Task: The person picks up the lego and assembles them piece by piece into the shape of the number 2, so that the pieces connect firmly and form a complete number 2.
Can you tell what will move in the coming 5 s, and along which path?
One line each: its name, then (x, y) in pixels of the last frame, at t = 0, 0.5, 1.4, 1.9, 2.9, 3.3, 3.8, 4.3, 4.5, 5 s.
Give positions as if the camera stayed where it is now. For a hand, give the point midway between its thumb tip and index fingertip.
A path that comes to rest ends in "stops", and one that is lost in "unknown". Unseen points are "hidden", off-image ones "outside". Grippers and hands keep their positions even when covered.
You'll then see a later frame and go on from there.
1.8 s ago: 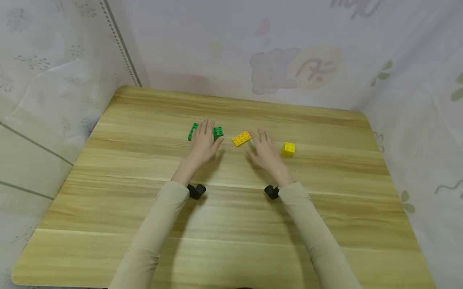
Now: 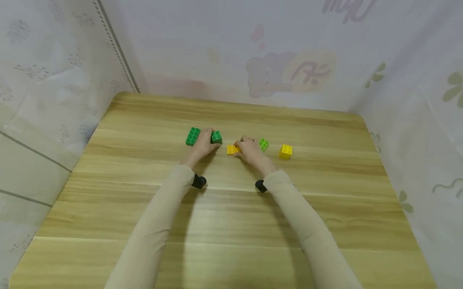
flat orange-yellow rectangular lego plate: (234, 149) (235, 159) (240, 161) (241, 162) (244, 162) stops
dark green square lego brick: (216, 137) (218, 143) (232, 145) (235, 149) (236, 156) stops
left hand: (211, 138) (214, 143) (229, 146) (232, 151) (233, 158) stops
right hand: (228, 150) (229, 160) (238, 163) stops

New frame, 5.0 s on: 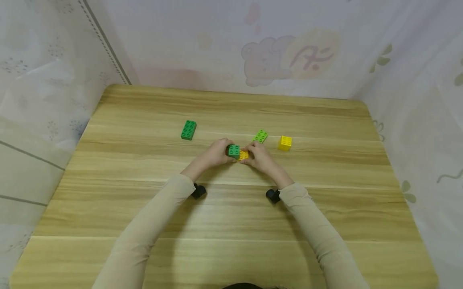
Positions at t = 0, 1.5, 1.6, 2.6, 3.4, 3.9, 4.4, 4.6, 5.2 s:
flat lime green rectangular lego plate: (260, 137) (256, 140) (256, 140) (257, 128) (249, 129) (244, 137) (240, 144) (240, 148) (240, 148)
right hand: (236, 156) (250, 141) (250, 141) (250, 129) (241, 130) (235, 138) (233, 145) (232, 149) (231, 150)

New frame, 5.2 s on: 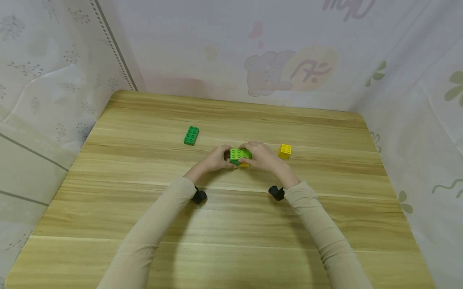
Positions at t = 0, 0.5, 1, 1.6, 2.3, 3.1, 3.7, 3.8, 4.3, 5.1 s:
right hand: (233, 156) (233, 156) (233, 158) (233, 159) (234, 157) (280, 149) (278, 151) (278, 150) (278, 151) (283, 145)

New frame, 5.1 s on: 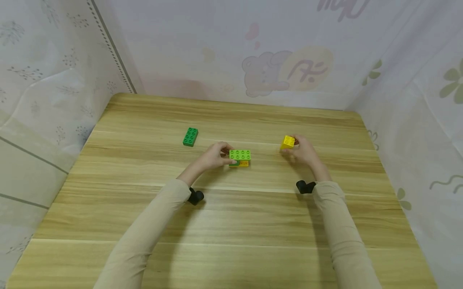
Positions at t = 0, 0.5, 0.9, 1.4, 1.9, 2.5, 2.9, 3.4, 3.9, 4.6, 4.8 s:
yellow square lego brick: (288, 143) (289, 141) (289, 140) (290, 138) (291, 134) (289, 132) (285, 133) (279, 135) (274, 138) (266, 140) (263, 139)
right hand: (282, 144) (282, 143) (283, 141) (284, 139) (285, 136) (284, 134) (278, 135) (272, 136) (267, 139) (259, 141) (256, 141)

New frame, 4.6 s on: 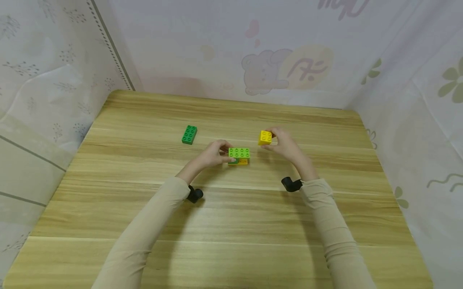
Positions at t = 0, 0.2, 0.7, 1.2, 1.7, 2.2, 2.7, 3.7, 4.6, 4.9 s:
yellow square lego brick: (265, 138) (263, 137) (258, 138) (255, 138) (251, 141) (249, 145) (248, 146) stops
right hand: (259, 140) (256, 140) (251, 140) (248, 140) (244, 144) (241, 148) (240, 150) (240, 154) stops

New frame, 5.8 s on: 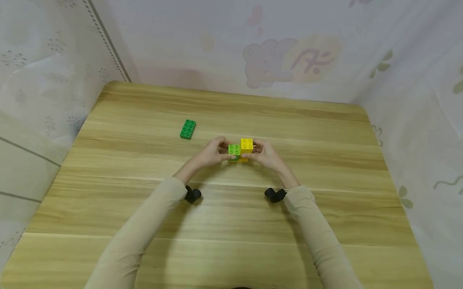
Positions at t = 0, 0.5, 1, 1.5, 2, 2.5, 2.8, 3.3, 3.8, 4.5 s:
left hand: (228, 152) (228, 151) (223, 152) (202, 133) (189, 124) (184, 123) (184, 125) (183, 127) (182, 127) (188, 123)

